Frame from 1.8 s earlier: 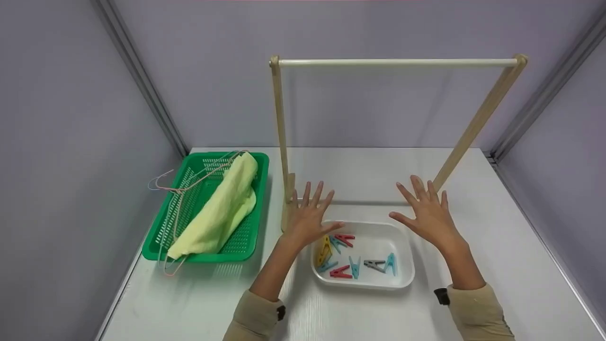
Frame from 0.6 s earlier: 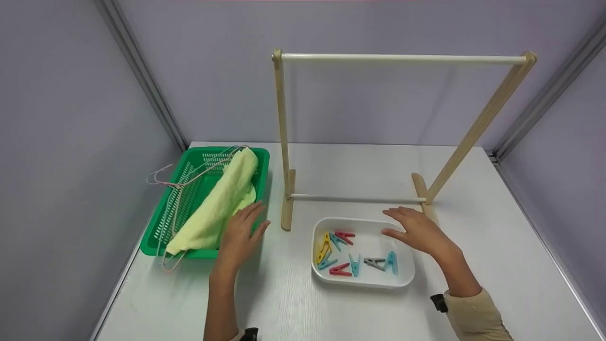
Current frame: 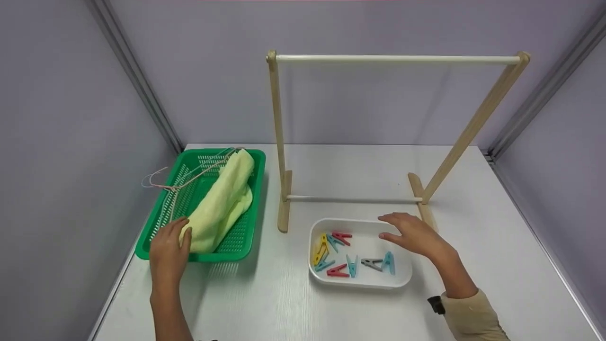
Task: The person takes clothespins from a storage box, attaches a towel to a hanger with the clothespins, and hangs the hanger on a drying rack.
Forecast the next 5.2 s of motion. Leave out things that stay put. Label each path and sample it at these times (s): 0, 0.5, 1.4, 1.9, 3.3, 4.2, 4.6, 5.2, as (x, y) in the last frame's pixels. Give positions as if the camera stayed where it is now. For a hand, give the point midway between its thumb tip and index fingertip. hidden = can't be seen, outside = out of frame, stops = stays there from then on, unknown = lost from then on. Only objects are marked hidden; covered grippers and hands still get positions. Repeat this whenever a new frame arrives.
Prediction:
left hand: (188, 225) (153, 229) (156, 226) (146, 227) (149, 224) unknown
right hand: (379, 229) (377, 230) (377, 229) (368, 231) (343, 241) (332, 243) (330, 245) (330, 249)

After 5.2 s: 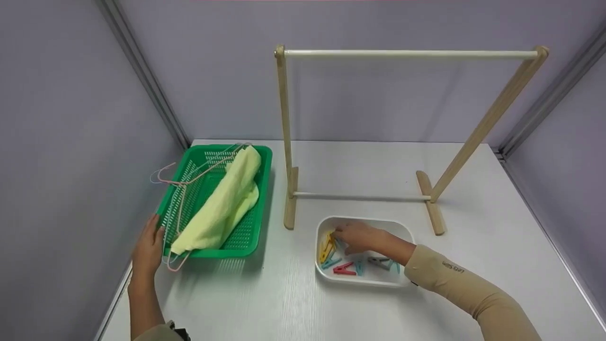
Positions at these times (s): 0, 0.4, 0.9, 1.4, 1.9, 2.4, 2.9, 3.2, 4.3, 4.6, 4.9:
right hand: (337, 246) (336, 245) (335, 244) (330, 239) (328, 239) (328, 242) (325, 239) (326, 239) (327, 246) stops

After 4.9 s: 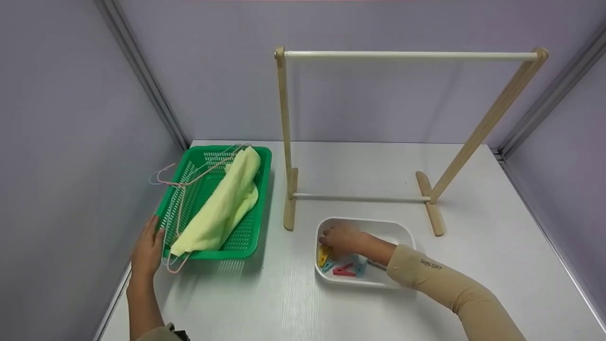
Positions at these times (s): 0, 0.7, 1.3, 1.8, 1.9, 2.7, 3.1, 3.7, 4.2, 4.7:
yellow clothespin: (326, 248) (326, 248) (329, 247) (330, 245) (331, 245) (332, 241) (334, 238) (337, 234) (343, 230) (348, 226)
right hand: (327, 251) (325, 249) (327, 250) (327, 249) (327, 248) (330, 248) (329, 246) (332, 240) (335, 234) (343, 230)

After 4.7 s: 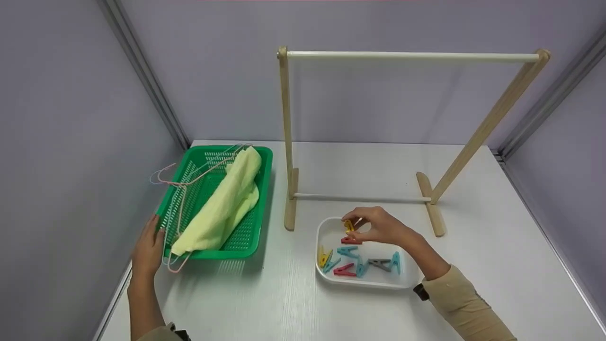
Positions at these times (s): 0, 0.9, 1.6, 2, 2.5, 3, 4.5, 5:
yellow clothespin: (349, 226) (356, 225) (361, 224) (364, 223) (367, 223) (367, 224) (369, 226) (369, 229)
right hand: (345, 230) (354, 226) (361, 224) (365, 223) (369, 224) stops

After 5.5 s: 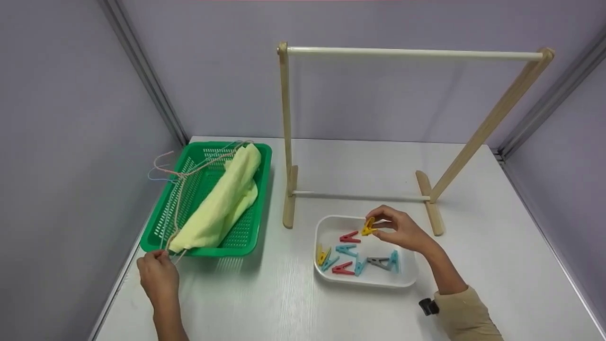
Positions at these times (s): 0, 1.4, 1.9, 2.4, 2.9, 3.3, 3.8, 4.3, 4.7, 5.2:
left hand: (161, 254) (180, 247) (186, 244) (189, 243) (181, 243) (181, 239) (189, 242) (191, 239) (190, 237) (184, 236)

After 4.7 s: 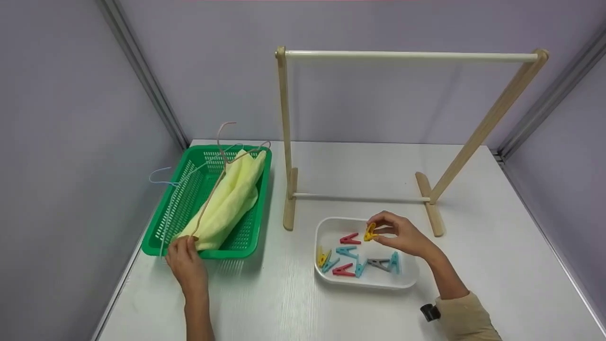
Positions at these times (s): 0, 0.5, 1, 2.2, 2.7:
left hand: (191, 239) (185, 239) (176, 239) (139, 252) (129, 260)

